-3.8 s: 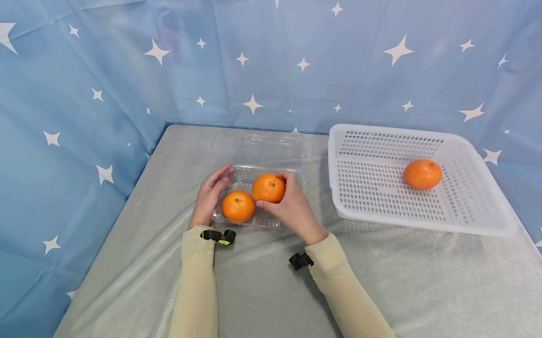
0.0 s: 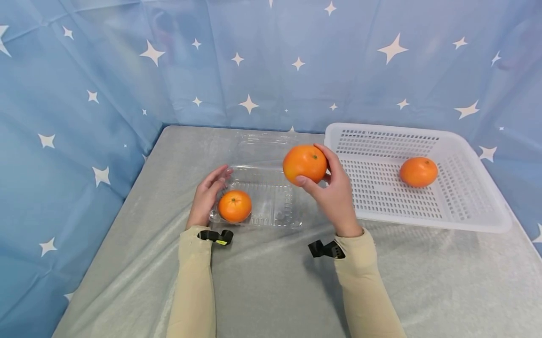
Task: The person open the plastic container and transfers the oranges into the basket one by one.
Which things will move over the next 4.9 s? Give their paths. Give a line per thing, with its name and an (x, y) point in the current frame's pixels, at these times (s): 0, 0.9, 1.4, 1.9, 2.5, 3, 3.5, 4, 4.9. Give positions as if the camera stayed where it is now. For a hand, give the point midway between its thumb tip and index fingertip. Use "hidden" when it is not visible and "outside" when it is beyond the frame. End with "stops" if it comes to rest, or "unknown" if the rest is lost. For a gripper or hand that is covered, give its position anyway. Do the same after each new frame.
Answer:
orange: (305, 165) (313, 164) (318, 163) (330, 164) (341, 159) (345, 160) (352, 161) (362, 163) (371, 170)
right hand: (312, 161) (321, 157) (324, 156) (334, 156) (347, 153) (351, 155) (357, 156) (364, 159) (369, 165)

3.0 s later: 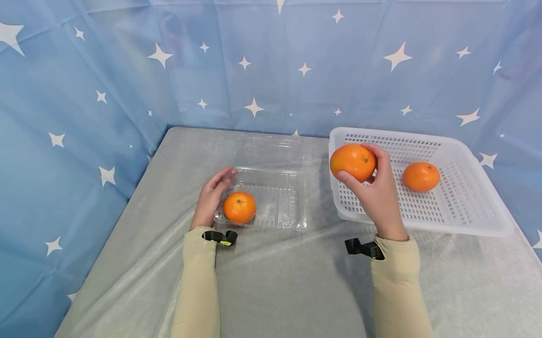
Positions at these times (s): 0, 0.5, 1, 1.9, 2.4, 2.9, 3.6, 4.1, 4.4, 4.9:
orange: (352, 163) (358, 165) (368, 167) (376, 174) (382, 176) (389, 185) (406, 191) (413, 197) stops
right hand: (358, 158) (363, 160) (371, 163) (375, 169) (381, 173) (387, 180) (400, 190) (408, 192) stops

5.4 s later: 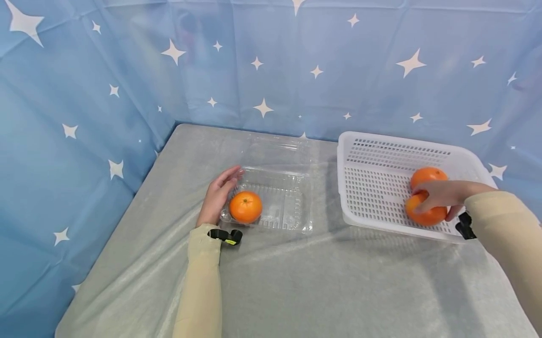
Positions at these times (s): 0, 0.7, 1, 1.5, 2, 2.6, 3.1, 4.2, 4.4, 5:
right hand: (419, 205) (420, 205) (421, 204) (422, 201) (424, 186) (422, 175) (406, 167) (366, 160) (358, 158) (344, 155)

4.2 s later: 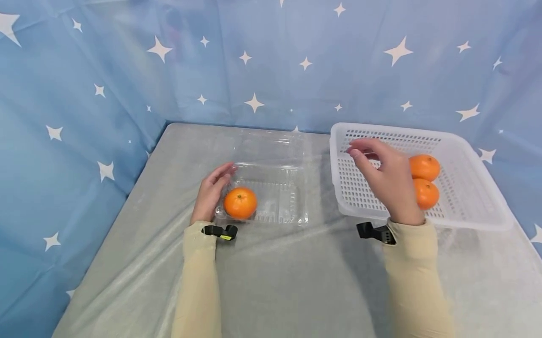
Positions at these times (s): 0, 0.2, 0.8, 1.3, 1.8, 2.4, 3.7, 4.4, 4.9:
right hand: (358, 149) (349, 147) (335, 144) (326, 145) (320, 148) (298, 157) (265, 179) (249, 189) (244, 196)

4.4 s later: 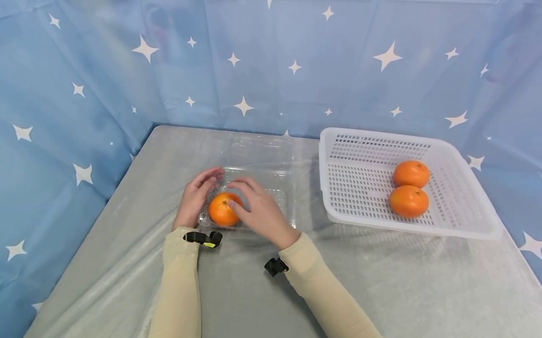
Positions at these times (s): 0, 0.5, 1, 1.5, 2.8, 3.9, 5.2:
orange: (225, 209) (225, 209) (225, 210) (225, 209) (226, 210) (228, 209) (235, 200)
right hand: (234, 194) (228, 201) (226, 209) (225, 210) (225, 208) (229, 205) (236, 193)

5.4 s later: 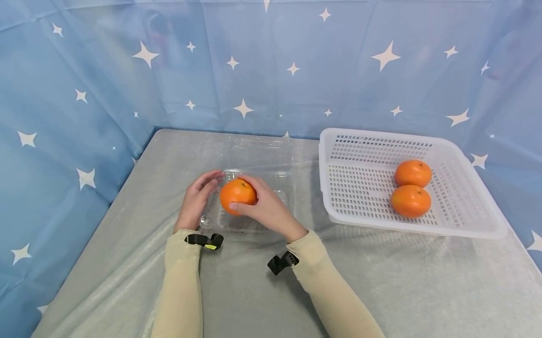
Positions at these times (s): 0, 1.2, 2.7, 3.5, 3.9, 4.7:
orange: (238, 197) (263, 178) (284, 168) (296, 163) (301, 162) (316, 157)
right hand: (240, 190) (267, 170) (290, 160) (302, 156) (306, 155) (324, 150)

